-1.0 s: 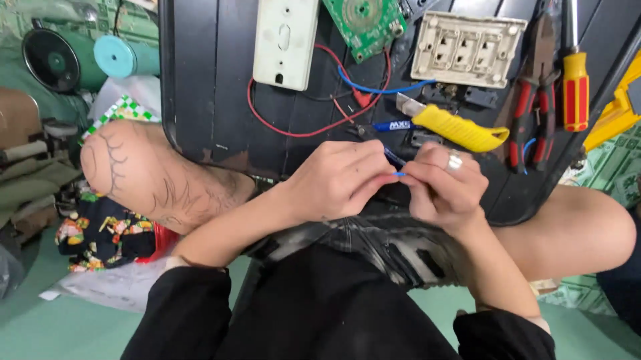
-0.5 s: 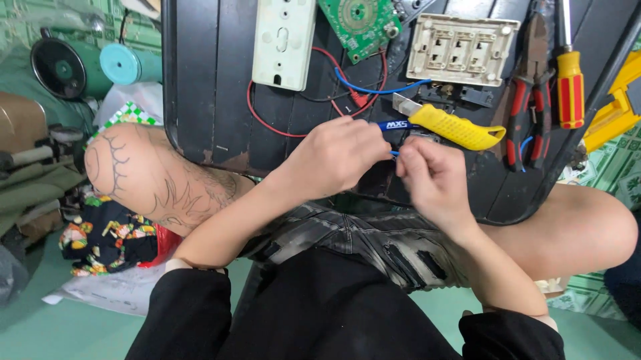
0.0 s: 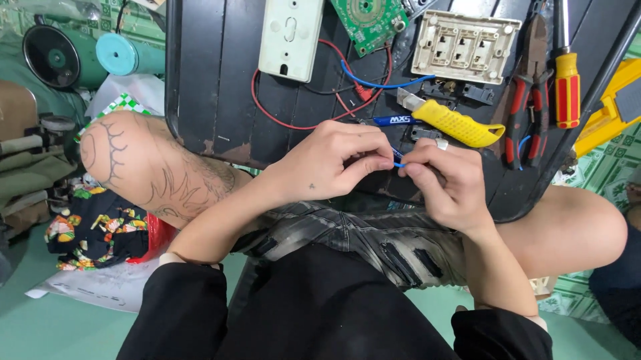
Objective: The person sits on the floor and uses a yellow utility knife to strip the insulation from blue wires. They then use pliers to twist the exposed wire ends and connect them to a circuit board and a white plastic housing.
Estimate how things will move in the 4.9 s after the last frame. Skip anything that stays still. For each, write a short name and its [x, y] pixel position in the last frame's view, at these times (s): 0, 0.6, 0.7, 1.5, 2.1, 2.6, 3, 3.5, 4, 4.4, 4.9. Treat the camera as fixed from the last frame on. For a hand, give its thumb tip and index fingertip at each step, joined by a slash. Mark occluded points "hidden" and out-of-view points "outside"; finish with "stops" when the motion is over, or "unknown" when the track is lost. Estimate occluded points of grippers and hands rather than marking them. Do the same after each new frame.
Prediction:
short blue wire: [398, 165] [395, 152] [399, 153] [400, 173] [382, 143] [376, 180] [315, 126] [395, 171] hidden hidden hidden
left hand: [389, 156]/[393, 168] [385, 150]/[381, 154] [392, 155]/[385, 158] [390, 163]/[384, 167] [380, 145]/[397, 143] [363, 173]/[381, 180] [388, 167]/[383, 160] [370, 166]/[396, 160] [353, 150]/[372, 163] [385, 157]/[395, 152] [368, 153]/[373, 156]
right hand: [407, 159]/[398, 172] [409, 152]/[406, 157] [416, 149]/[413, 152] [398, 172]/[398, 174] [400, 150]/[413, 186] [383, 178]/[391, 176] [387, 170]/[397, 206] [395, 174]/[414, 184] [383, 172]/[389, 184] [383, 158]/[380, 185] [380, 174]/[392, 182]

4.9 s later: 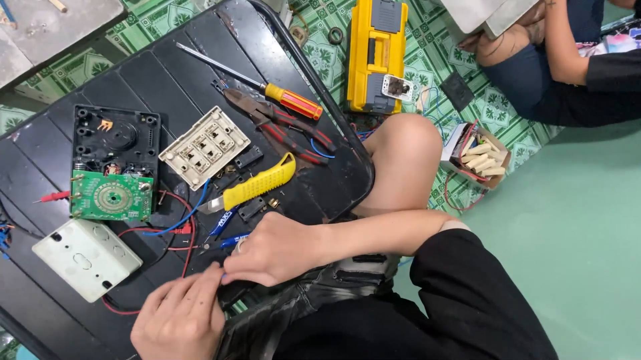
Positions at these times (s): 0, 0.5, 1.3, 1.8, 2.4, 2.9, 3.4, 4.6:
short blue wire: hidden [175, 282] [215, 270] [137, 302] [195, 295] [206, 261] [203, 248] [233, 286]
left hand: [208, 273]/[218, 267] [205, 292]/[211, 258] [190, 282]/[204, 275] [139, 287]/[142, 285] [181, 277]/[169, 265] [174, 269]/[172, 260] [180, 264]/[176, 260] [222, 306]/[221, 307]
right hand: [224, 279]/[249, 266] [218, 258]/[258, 259] [220, 265]/[249, 279] [226, 227]/[245, 233] [233, 219]/[220, 214] [221, 278]/[208, 253] [224, 236]/[220, 235] [247, 263]/[247, 265]

